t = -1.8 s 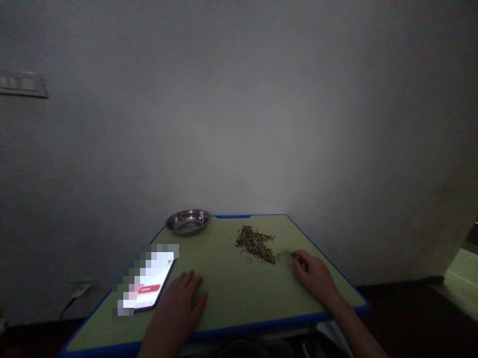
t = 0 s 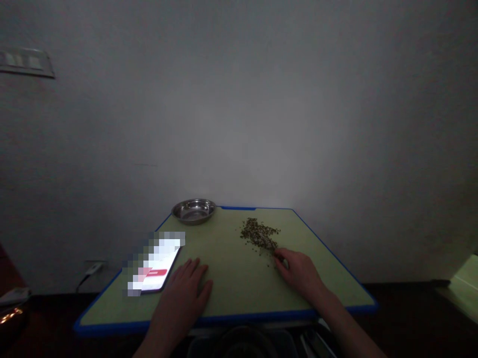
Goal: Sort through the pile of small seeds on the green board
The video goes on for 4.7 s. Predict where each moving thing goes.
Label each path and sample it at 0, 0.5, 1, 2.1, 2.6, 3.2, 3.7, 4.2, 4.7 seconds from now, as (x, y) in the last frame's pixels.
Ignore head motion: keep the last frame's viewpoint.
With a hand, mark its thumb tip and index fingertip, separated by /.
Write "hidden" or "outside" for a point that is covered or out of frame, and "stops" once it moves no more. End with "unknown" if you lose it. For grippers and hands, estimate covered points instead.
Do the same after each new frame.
clear plastic protractor: (270, 249) (268, 262) (262, 267) hidden (253, 315) (283, 257) (269, 240) (263, 248) (284, 251)
right hand: (277, 259)/(273, 258) (277, 262)/(273, 263) (270, 268)/(266, 270) unknown

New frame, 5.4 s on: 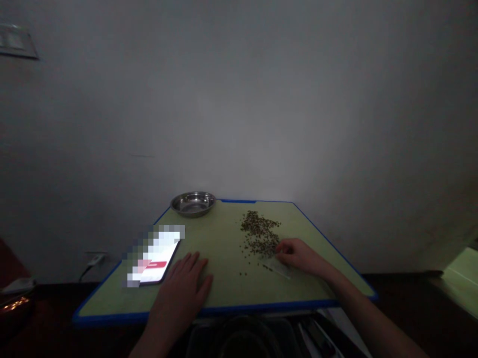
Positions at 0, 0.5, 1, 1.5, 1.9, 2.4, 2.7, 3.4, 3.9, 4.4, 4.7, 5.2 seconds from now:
clear plastic protractor: (275, 264) (282, 268) (282, 271) (273, 267) (256, 264) (251, 281) (252, 290) (279, 250) (272, 250) (270, 229) (273, 234) (301, 230)
right hand: (279, 257)/(276, 256) (287, 259)/(283, 258) (287, 266)/(285, 266) (279, 260)/(275, 260) (260, 256)/(257, 256) (253, 272)/(249, 271) (254, 282)/(250, 283) (280, 247)/(280, 251) (275, 244)/(276, 248) (274, 226)/(275, 229) (277, 236)/(279, 240) (304, 225)/(304, 229)

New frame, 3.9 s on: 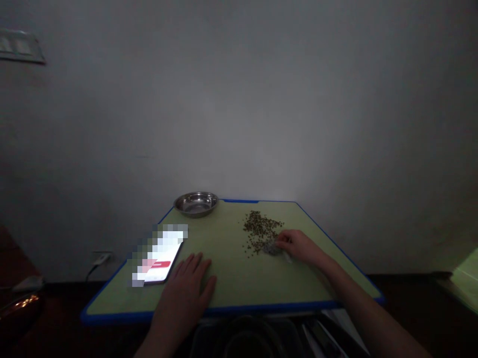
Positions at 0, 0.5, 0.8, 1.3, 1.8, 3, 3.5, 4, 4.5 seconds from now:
clear plastic protractor: (276, 250) (273, 228) (276, 233) (305, 229) (303, 228) (303, 248) (284, 237) (277, 235) (279, 245)
right hand: (278, 243)/(279, 247) (277, 225)/(278, 228) (280, 236)/(282, 240) (308, 225)/(308, 229) (307, 222)/(303, 224) (303, 242)/(304, 246) (287, 232)/(288, 235) (276, 229)/(276, 232) (278, 237)/(277, 240)

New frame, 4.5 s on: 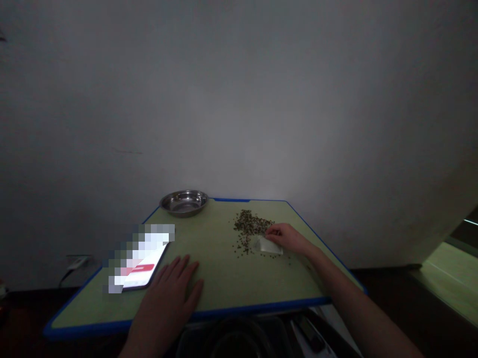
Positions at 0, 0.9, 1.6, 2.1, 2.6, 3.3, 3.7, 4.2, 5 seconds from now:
clear plastic protractor: (269, 245) (299, 258) (286, 255) (271, 257) (265, 253) (258, 253) (262, 255) (260, 254) (256, 249)
right hand: (268, 236)/(267, 240) (301, 249)/(302, 254) (290, 247)/(290, 253) (274, 249)/(274, 253) (270, 246)/(269, 250) (259, 246)/(258, 249) (266, 248)/(266, 251) (260, 245)/(260, 247) (257, 243)/(255, 245)

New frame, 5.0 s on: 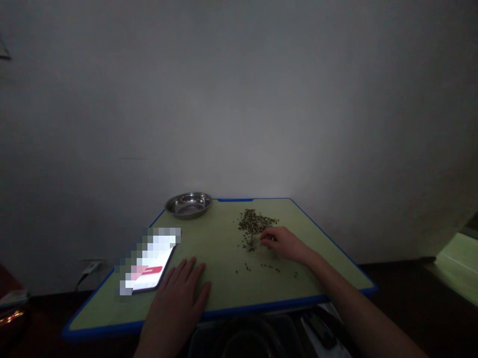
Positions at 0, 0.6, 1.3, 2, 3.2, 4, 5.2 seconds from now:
clear plastic protractor: (261, 248) (294, 261) (255, 264) (292, 268) (264, 263) (246, 292) (261, 261)
right hand: (262, 242)/(260, 244) (296, 253)/(291, 250) (257, 254)/(252, 250) (296, 264)/(289, 258) (267, 255)/(262, 251) (245, 280)/(239, 277) (262, 252)/(257, 252)

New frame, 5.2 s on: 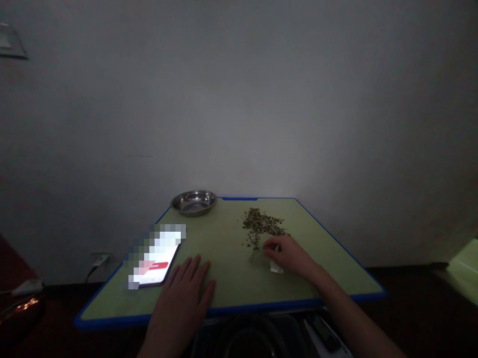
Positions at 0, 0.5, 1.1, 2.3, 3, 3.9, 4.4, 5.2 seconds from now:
clear plastic protractor: (265, 260) (257, 230) (249, 199) (231, 212) (230, 229) (247, 248) (270, 233) (266, 245)
right hand: (266, 251)/(262, 251) (262, 226)/(261, 228) (253, 199)/(252, 200) (234, 211)/(233, 212) (236, 227)/(233, 229) (258, 242)/(255, 248) (277, 233)/(271, 236) (274, 240)/(267, 242)

